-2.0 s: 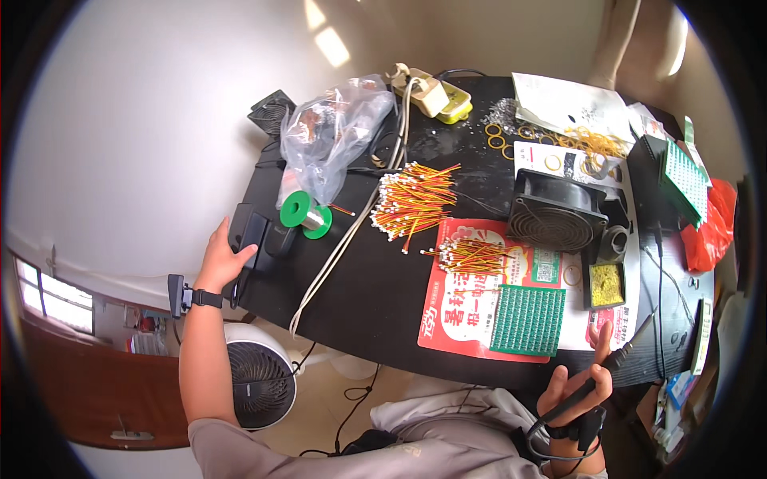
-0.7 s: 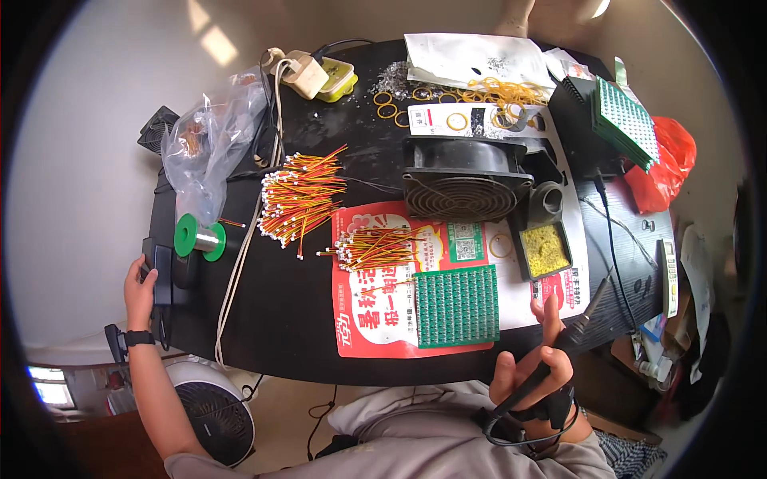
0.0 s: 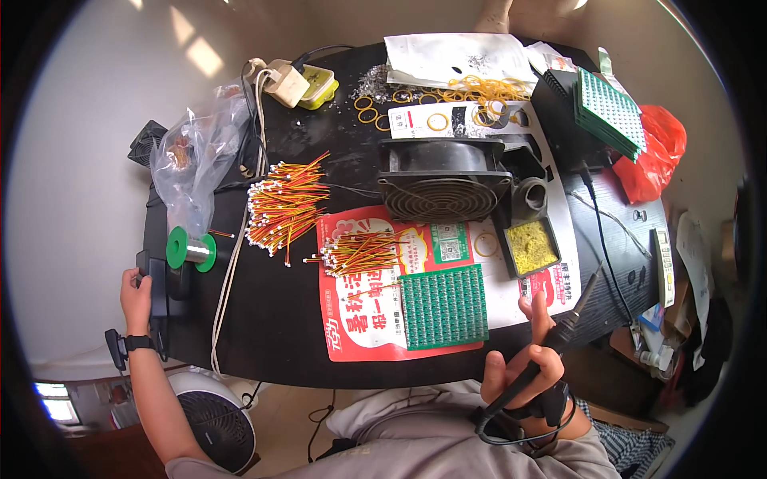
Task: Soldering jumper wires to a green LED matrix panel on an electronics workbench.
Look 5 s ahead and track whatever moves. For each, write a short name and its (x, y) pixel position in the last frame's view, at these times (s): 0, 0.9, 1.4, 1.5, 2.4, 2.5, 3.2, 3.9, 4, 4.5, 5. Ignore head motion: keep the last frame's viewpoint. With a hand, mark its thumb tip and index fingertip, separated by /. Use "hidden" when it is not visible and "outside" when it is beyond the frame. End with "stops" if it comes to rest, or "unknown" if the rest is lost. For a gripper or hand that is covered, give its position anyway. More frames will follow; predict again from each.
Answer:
black soldering iron: (552, 341) (550, 341) (560, 343) (562, 354) (531, 323) (522, 321) (502, 327) (584, 287) (579, 276) (509, 318) (524, 291)
red and yellow jumper wire: hidden hidden hidden hidden hidden (355, 249) (390, 304) (419, 326) (418, 327) (397, 307) (405, 303)
left hand: (149, 276)/(144, 270) (181, 279)/(173, 253) (357, 269)/(354, 254) (359, 267)/(358, 257) (345, 269)/(346, 254) (345, 268)/(346, 252) (380, 303)/(384, 295) (405, 332)/(408, 322) (403, 333)/(407, 323) (385, 314)/(398, 298) (386, 317)/(393, 300)
right hand: (499, 350)/(535, 342) (495, 351)/(530, 342) (506, 357)/(538, 345) (518, 364)/(547, 352) (533, 361)/(550, 295) (533, 356)/(537, 295) (485, 339)/(510, 303) (570, 275)/(597, 238) (571, 282)/(585, 242) (508, 324)/(530, 294) (552, 274)/(536, 272)

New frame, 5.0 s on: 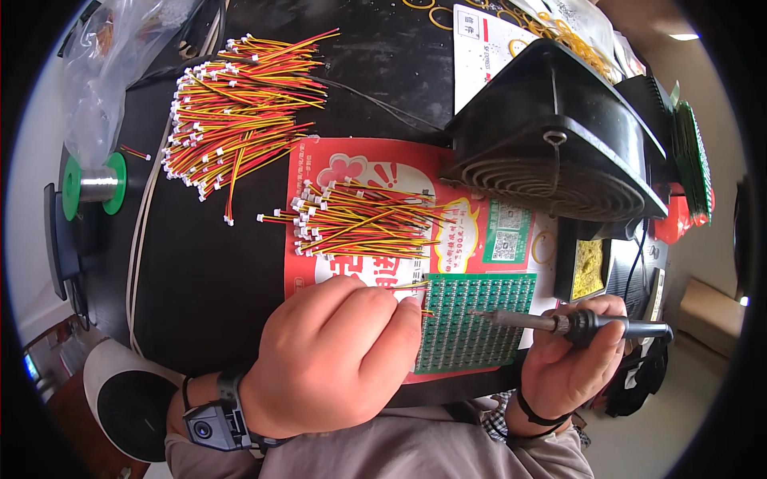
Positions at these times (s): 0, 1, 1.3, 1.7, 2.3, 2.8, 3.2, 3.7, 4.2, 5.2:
black soldering iron: (578, 326) (523, 369) (522, 367) (521, 367) (521, 367) (521, 367) (531, 369) stops
red and yellow jumper wire: (419, 309) (414, 295) stops
right hand: (624, 327)/(590, 302) (487, 388)/(538, 346) stops

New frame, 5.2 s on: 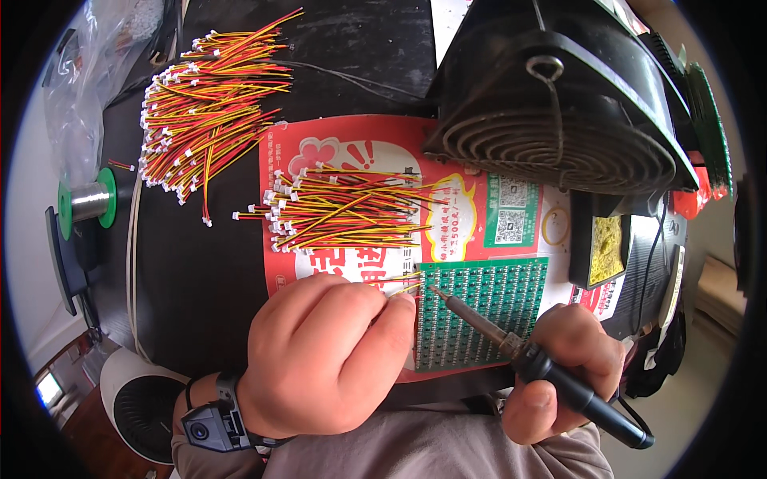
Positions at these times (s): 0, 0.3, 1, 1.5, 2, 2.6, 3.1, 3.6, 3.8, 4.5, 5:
right hand: (503, 390)/(560, 342) (494, 388)/(549, 342) (491, 387)/(550, 340) (500, 392)/(557, 342) (505, 395)/(556, 343) (494, 392)/(549, 342) (495, 391)/(550, 342) (499, 389)/(553, 342) (501, 397)/(558, 344) (525, 418)/(565, 351) (518, 412)/(578, 352)

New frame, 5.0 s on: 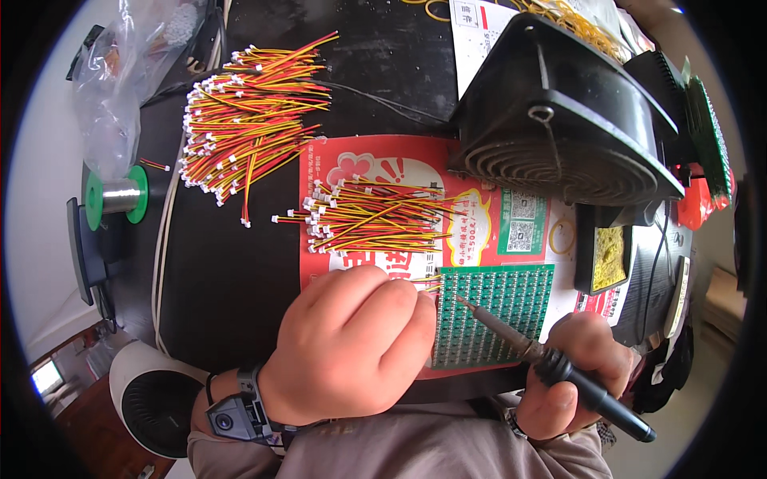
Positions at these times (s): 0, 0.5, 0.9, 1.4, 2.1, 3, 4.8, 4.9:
black soldering iron: (555, 368) (562, 365) (561, 363) (560, 363) (562, 362) (555, 365) (618, 346) (596, 335)
red and yellow jumper wire: (422, 290) (403, 286) stops
red and yellow jumper wire: hidden hidden (366, 213) (369, 219) (363, 241) (439, 319) (427, 302) (426, 304)
left hand: (393, 311)/(414, 295) (337, 230)/(350, 220) (319, 236)/(341, 215) (337, 256)/(350, 217) (364, 286)/(352, 232) (400, 327)/(430, 317) (392, 314)/(419, 304) (390, 316)/(418, 305)
right hand: (527, 402)/(582, 349) (541, 383)/(583, 342) (543, 383)/(584, 342) (543, 380)/(582, 341) (546, 378)/(585, 339) (530, 382)/(574, 341) (602, 360)/(626, 344) (585, 342)/(597, 331)

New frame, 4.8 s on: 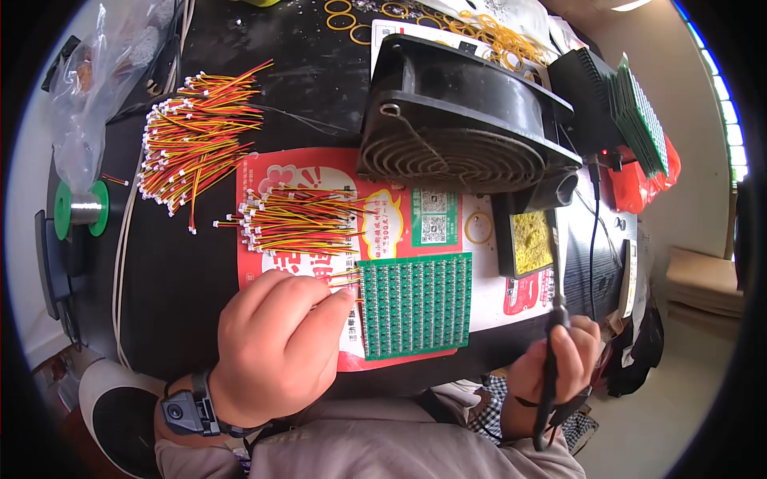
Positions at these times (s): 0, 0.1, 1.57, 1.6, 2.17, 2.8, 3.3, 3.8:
black soldering iron: (558, 326) (535, 319) (468, 355) (467, 355) (463, 350) (463, 348) stops
right hand: (545, 342)/(565, 322) (526, 328)/(533, 314) (434, 372)/(487, 335) (433, 373)/(486, 336) (431, 367)/(480, 332) (430, 363)/(478, 329) (436, 367)/(485, 330) (436, 365)/(487, 330)

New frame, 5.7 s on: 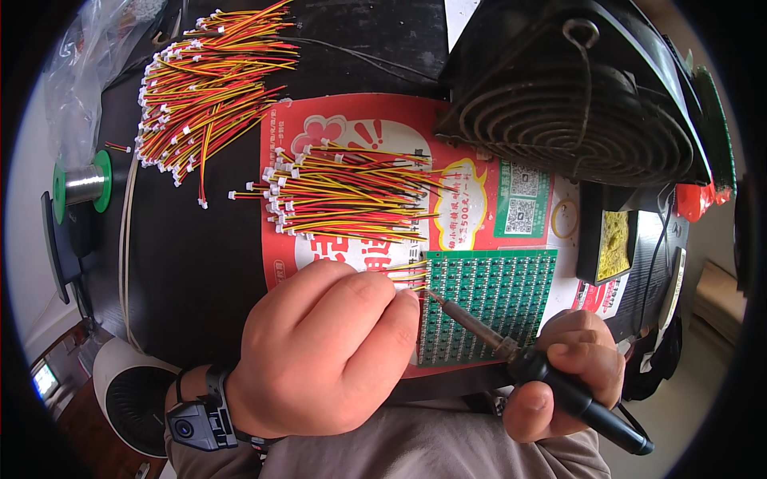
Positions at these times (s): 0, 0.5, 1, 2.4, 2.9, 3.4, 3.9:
black soldering iron: (537, 369) (534, 371) (543, 374) (535, 373) (534, 373) (541, 376) (553, 370)
red and yellow jumper wire: hidden (413, 289) (413, 289) hidden (410, 292) (411, 289) (374, 303)
right hand: (500, 388)/(556, 350) (499, 391)/(558, 352) (513, 407)/(569, 357) (504, 400)/(563, 354) (496, 396)/(561, 355) (519, 416)/(572, 358) (528, 382)/(575, 348)

